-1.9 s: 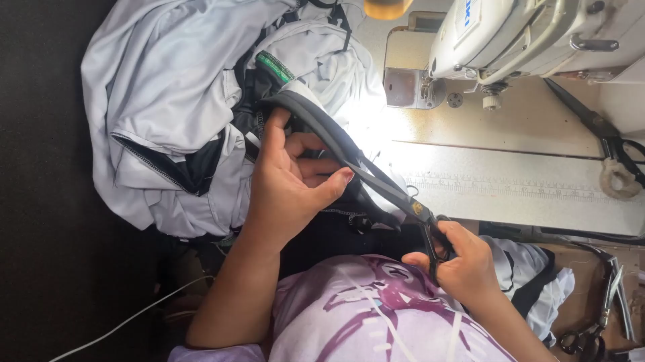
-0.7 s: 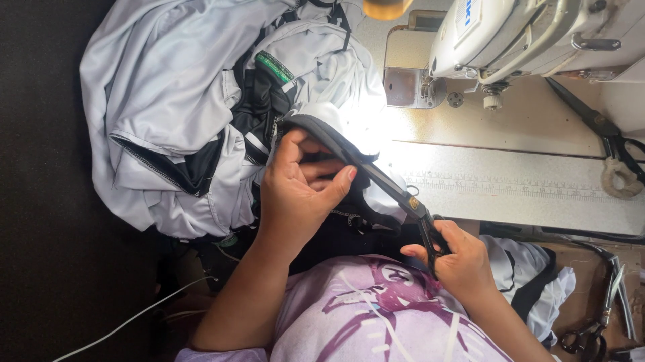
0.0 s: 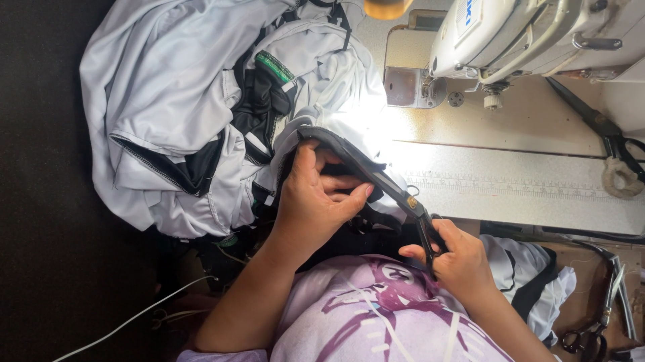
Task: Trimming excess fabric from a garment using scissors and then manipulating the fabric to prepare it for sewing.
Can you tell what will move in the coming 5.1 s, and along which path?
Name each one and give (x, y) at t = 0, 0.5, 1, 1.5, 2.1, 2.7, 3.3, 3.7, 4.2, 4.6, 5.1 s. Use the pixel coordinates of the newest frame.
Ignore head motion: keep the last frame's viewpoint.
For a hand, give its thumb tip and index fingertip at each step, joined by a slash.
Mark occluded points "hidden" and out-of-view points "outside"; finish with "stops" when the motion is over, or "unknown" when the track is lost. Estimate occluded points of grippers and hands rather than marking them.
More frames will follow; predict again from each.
large black tailor scissors: (412, 203) (412, 201) (418, 206) (411, 215) (544, 157) (554, 139) stops
light grey jersey with black trim: (321, 113) (320, 113) (323, 117) (322, 121) (324, 127) (317, 153) (163, 328) (359, 278) (428, 254) (451, 269) (314, 102)
left hand: (368, 190)/(334, 143) (377, 197)/(349, 150) (339, 175)/(323, 173) (334, 177)/(314, 185) (298, 177)/(300, 138) (346, 241)/(331, 227) outside (349, 293)/(376, 255) (319, 72)/(299, 60) (308, 233)/(338, 219) (389, 167)/(386, 128)
right hand: (403, 253)/(432, 245) (403, 254)/(434, 245) (410, 256)/(436, 247) (410, 264)/(425, 265) (529, 201)/(553, 200) (375, 231)/(391, 158) (379, 188)/(374, 162) (358, 293)/(339, 266) (522, 256)/(488, 242) unknown

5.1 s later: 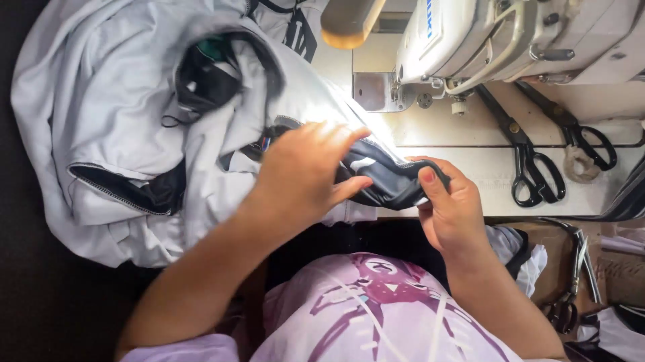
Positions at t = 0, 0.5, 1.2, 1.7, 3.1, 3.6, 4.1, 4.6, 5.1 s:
light grey jersey with black trim: (282, 116) (270, 126) (270, 149) (273, 156) (285, 172) (280, 173) (281, 154) (281, 152) (297, 172)
left hand: (364, 178)/(357, 139) (359, 180)/(357, 157) (370, 138)/(363, 148) (373, 156)/(364, 150) (327, 202)/(318, 214) (338, 203)/(341, 211) (322, 176)/(329, 180) (333, 193)/(338, 192) (341, 117)/(341, 108)
right hand: (424, 169)/(413, 160) (429, 168)/(426, 155) (364, 192)/(370, 176) (387, 155)/(392, 148) (396, 193)/(398, 199) (394, 191)/(396, 197) (398, 174)/(402, 176) (406, 170)/(409, 169) (405, 162)/(413, 153)

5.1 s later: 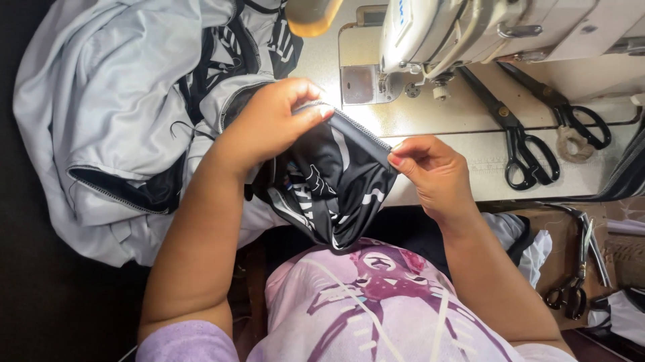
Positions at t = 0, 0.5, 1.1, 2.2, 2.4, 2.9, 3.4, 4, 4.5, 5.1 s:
light grey jersey with black trim: (287, 169) (267, 153) (286, 185) (268, 135) (268, 140) (282, 137) (278, 131) stops
left hand: (324, 113)/(324, 104) (374, 195)/(365, 192) (354, 139)/(356, 134) (365, 91)/(371, 86) (360, 100)/(361, 98) (380, 121)/(369, 80) (381, 113)/(375, 68) stops
right hand: (392, 154)/(399, 145) (406, 148)/(408, 142) (374, 165)/(376, 158) (386, 152)/(384, 150) (383, 154)/(381, 153) (387, 144)/(385, 140) (388, 132)/(385, 129) stops

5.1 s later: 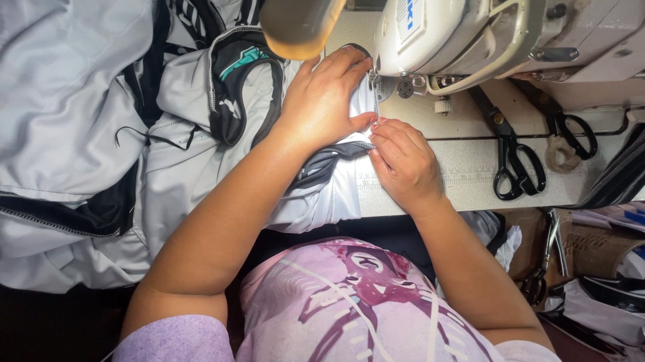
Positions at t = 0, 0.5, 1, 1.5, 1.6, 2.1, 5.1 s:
light grey jersey with black trim: (252, 134) (251, 131) (249, 129) (248, 123) (248, 122) (247, 119) (276, 123)
left hand: (370, 119)/(367, 63) (368, 118)/(367, 55) (370, 115)/(367, 53) (368, 110)/(365, 44) (368, 108)/(364, 43) (368, 104)/(363, 35) (293, 28)/(274, 25)
right hand: (376, 142)/(371, 139) (374, 141)/(369, 135) (373, 138)/(369, 132) (372, 130)/(370, 127) (371, 130)/(369, 126) (373, 125)/(369, 120) unknown

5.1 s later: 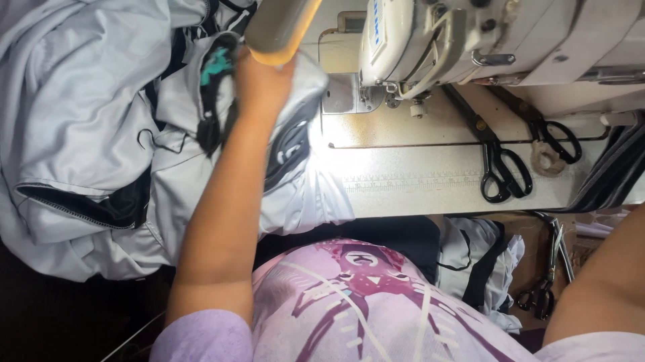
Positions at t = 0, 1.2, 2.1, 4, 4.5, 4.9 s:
large black tailor scissors: (486, 134) (438, 201) (377, 214) (508, 134) stops
light grey jersey with black trim: (277, 136) (212, 179) (204, 184) (223, 159) (208, 160) (191, 161)
left hand: (292, 54)/(276, 52) (206, 217)/(185, 212) (216, 225)/(191, 223) (294, 173)/(287, 159) unknown

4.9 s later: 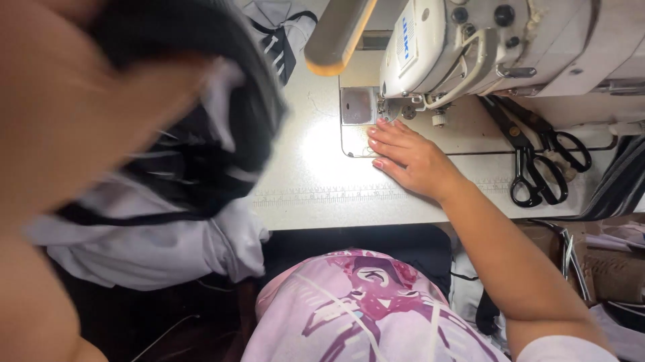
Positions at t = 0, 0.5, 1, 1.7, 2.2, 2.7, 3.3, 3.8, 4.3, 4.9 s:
light grey jersey with black trim: (232, 160) (213, 159) (201, 185) (233, 166) (250, 164) (256, 160) (259, 162) stops
right hand: (375, 163)/(369, 143) (381, 155)/(373, 135) (339, 156)/(334, 153) (337, 151)/(342, 141) (359, 147)/(364, 134) (374, 142)/(378, 134) (386, 140)/(387, 134) (384, 147)/(387, 138) (381, 142)/(382, 134) (389, 140)/(383, 132)

